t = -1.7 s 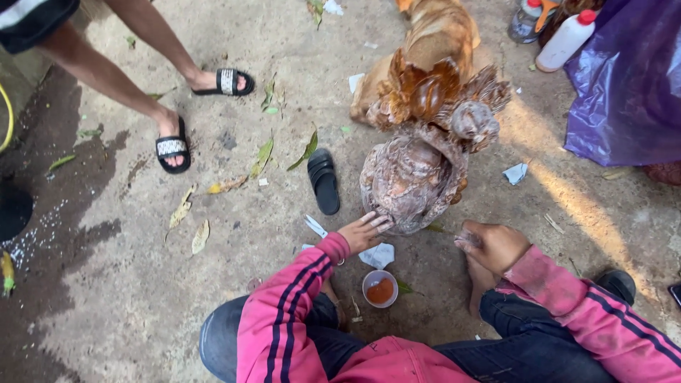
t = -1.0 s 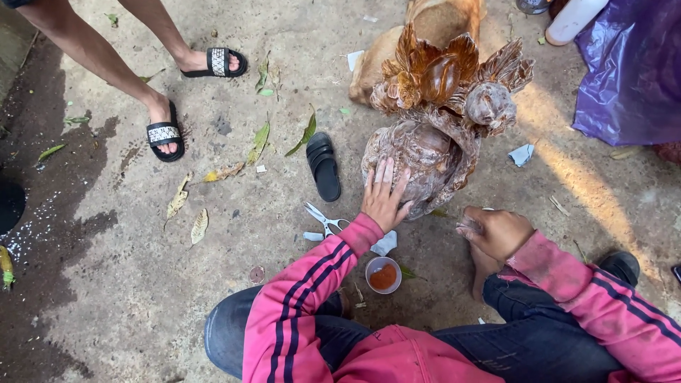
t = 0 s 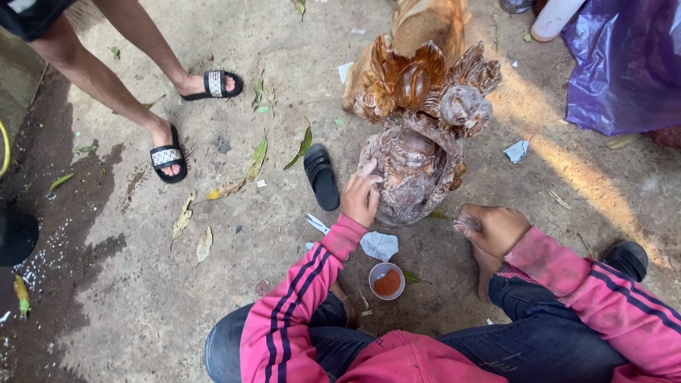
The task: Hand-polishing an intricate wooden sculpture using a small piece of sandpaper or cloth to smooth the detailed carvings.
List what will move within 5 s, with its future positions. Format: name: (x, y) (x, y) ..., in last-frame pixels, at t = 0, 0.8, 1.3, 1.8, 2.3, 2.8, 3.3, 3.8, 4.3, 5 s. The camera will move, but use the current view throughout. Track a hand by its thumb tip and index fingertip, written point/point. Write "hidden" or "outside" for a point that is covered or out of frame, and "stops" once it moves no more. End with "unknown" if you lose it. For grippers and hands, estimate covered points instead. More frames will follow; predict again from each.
carved wooden statue: (416, 138) (416, 138) (416, 138) (408, 148) (408, 146) (413, 136) (425, 128) (416, 117) (432, 110) (428, 124)
small folded sandpaper: (466, 224) (463, 209) hidden hidden hidden hidden (488, 131) (478, 106) (440, 107) (436, 88)
left hand: (374, 185)/(381, 181) (392, 161)/(384, 136) (366, 63)/(377, 52) (368, 66)/(378, 54) (379, 58)/(387, 51) (351, 73)/(369, 63) (360, 86)/(374, 70) (355, 83)/(366, 67) (351, 86)/(367, 72) (340, 93)/(358, 74)
right hand: (463, 231)/(468, 223) (456, 215)/(459, 200) (453, 179)/(468, 150) (437, 164)/(460, 160) (436, 169)/(459, 161) (442, 158)/(460, 140) (458, 139)/(496, 115) (468, 102)/(476, 87) (433, 105)/(441, 81) (438, 97)/(436, 72)

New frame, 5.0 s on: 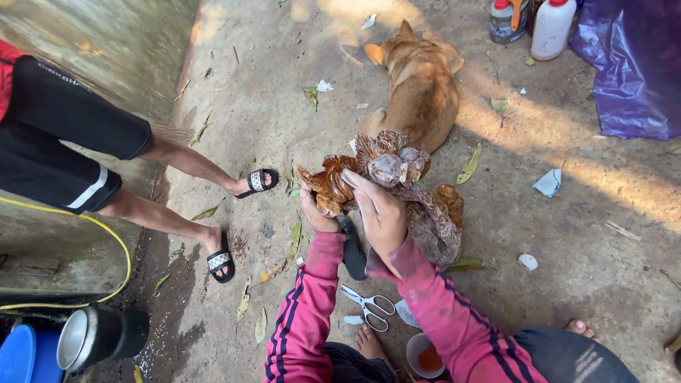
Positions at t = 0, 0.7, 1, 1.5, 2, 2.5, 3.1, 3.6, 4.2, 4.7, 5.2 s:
carved wooden statue: (399, 194) (388, 187) (384, 183) (388, 183) (394, 192) (391, 190) (387, 189) (387, 188) (384, 189) (357, 209) (354, 220)
small folded sandpaper: (353, 183) (336, 171) (335, 175) (344, 171) (355, 181) (361, 189) (351, 204) (353, 187) (354, 188) (344, 188) (347, 191)
left hand: (305, 192)/(319, 171) (307, 187)/(320, 167) (305, 188)/(322, 174) (308, 184)/(322, 168) (307, 188)/(317, 168) (310, 186)/(321, 169) (308, 184)/(319, 169) (306, 189)/(323, 180) (304, 188)/(324, 186) (299, 196)/(319, 189) (301, 201)/(319, 192)
right hand: (358, 189)/(348, 171) (339, 183)/(332, 169) (340, 187)/(330, 173) (347, 181)/(338, 163) (357, 191)/(354, 175) (359, 201)/(358, 186) (350, 212)/(347, 198) (354, 200)/(347, 183) (356, 204)/(348, 184) (352, 203)/(339, 181) (368, 207)/(344, 191)

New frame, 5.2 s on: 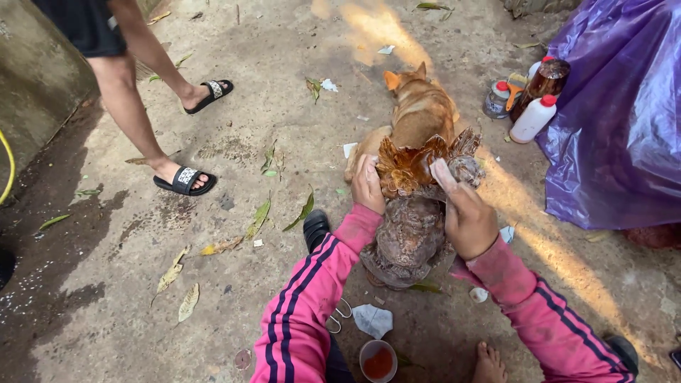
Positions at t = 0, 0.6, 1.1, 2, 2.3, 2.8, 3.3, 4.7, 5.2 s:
carved wooden statue: (413, 204) (416, 207) (423, 209) (440, 201) (435, 200) (435, 205) (431, 211) (423, 210) (419, 207)
small folded sandpaper: (441, 172) (448, 173) (451, 178) (453, 167) (449, 177) (448, 173) (457, 200) (478, 165) (461, 167)
left hand: (368, 168)/(382, 167) (372, 167)/(385, 159) (376, 172)/(389, 167) (387, 163)/(402, 164) (382, 164)/(397, 167) (380, 166)/(397, 163) (379, 170)/(393, 165) stops
right hand: (457, 193)/(438, 171) (455, 197)/(443, 163) (463, 203)/(449, 168) (460, 189)/(444, 168) (465, 205)/(448, 182) (469, 190)/(449, 178) (471, 212)/(454, 199) (475, 161)/(470, 162) (456, 163)/(464, 172)

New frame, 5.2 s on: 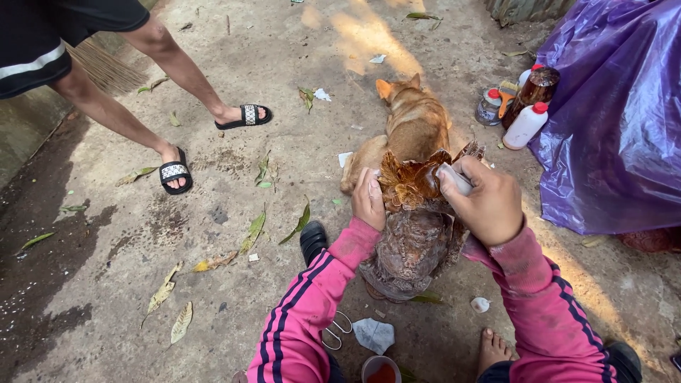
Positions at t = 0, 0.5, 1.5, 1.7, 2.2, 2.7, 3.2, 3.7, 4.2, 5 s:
small folded sandpaper: (453, 179) (451, 177) (446, 179) (448, 188) (441, 215) (440, 206) (431, 213) (437, 207) (441, 203) (447, 179)
right hand: (448, 175)/(456, 184) (445, 173)/(452, 175) (446, 170)/(446, 180) (449, 180)/(450, 192) (432, 207)/(436, 203) (445, 197)/(449, 202) (428, 201)/(428, 210) (440, 195)/(440, 201) (444, 189)/(447, 196) (443, 175)/(450, 178)

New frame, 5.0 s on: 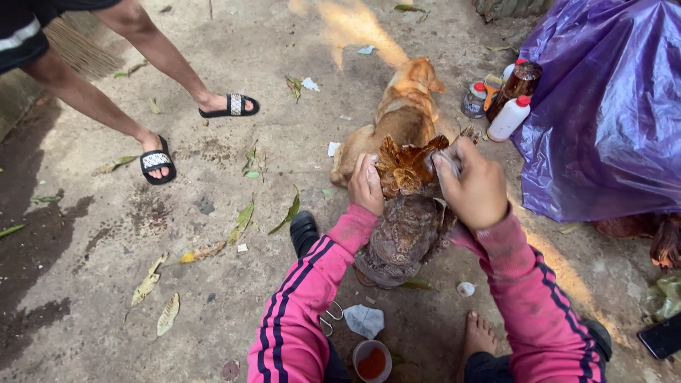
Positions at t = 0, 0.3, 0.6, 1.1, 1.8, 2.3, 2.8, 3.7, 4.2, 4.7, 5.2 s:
carved wooden statue: (406, 207) (405, 208) (403, 208) (402, 210) (403, 209) (405, 207) (413, 207) (420, 209) (426, 210) stops
small folded sandpaper: (445, 164) (445, 163) (444, 168) (444, 166) (442, 171) (445, 177) (469, 182) (449, 153) (438, 161) (443, 158) (455, 159)
right hand: (440, 160)/(447, 162) (448, 155)/(448, 163) (444, 162)/(447, 169) (439, 157)/(443, 164) (439, 158)/(440, 164) (441, 170)/(445, 172) (461, 163)/(462, 167) (447, 159)/(442, 156) (443, 158)/(438, 159) (449, 159)/(440, 154) (447, 156)/(443, 154)

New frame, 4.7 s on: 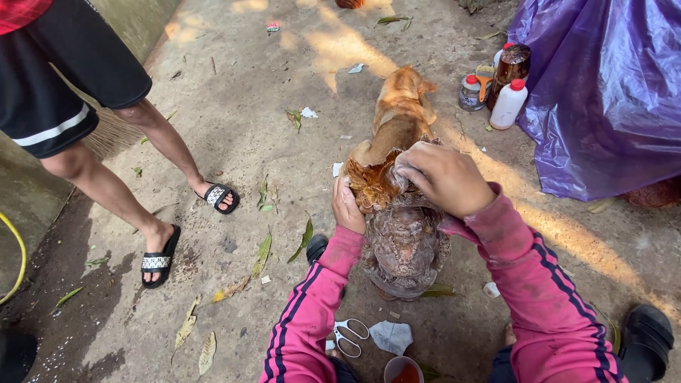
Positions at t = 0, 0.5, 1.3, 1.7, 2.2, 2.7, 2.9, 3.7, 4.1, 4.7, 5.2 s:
carved wooden statue: (403, 217) (404, 218) (404, 217) (405, 217) (405, 215) (395, 220) (390, 222) (385, 227) stops
small folded sandpaper: (402, 168) (415, 167) (414, 169) (415, 179) (411, 179) (405, 188) (400, 179) (386, 185) (390, 186) (398, 201) (392, 179)
left hand: (340, 189)/(359, 180) (340, 188)/(358, 181) (341, 188)/(358, 182) (341, 188)/(359, 182) (342, 188)/(359, 184) (343, 190)/(357, 184) (348, 191)/(358, 184) (353, 193)/(362, 187) stops
right hand: (407, 168)/(400, 164) (407, 165)/(403, 164) (408, 163)/(409, 160) (416, 175)/(412, 176) (408, 178)/(409, 177) (402, 194)/(402, 190) (393, 180)/(395, 178) (384, 185)/(389, 188) (388, 186)/(389, 188) (395, 200)/(404, 205) (392, 178)/(398, 178)

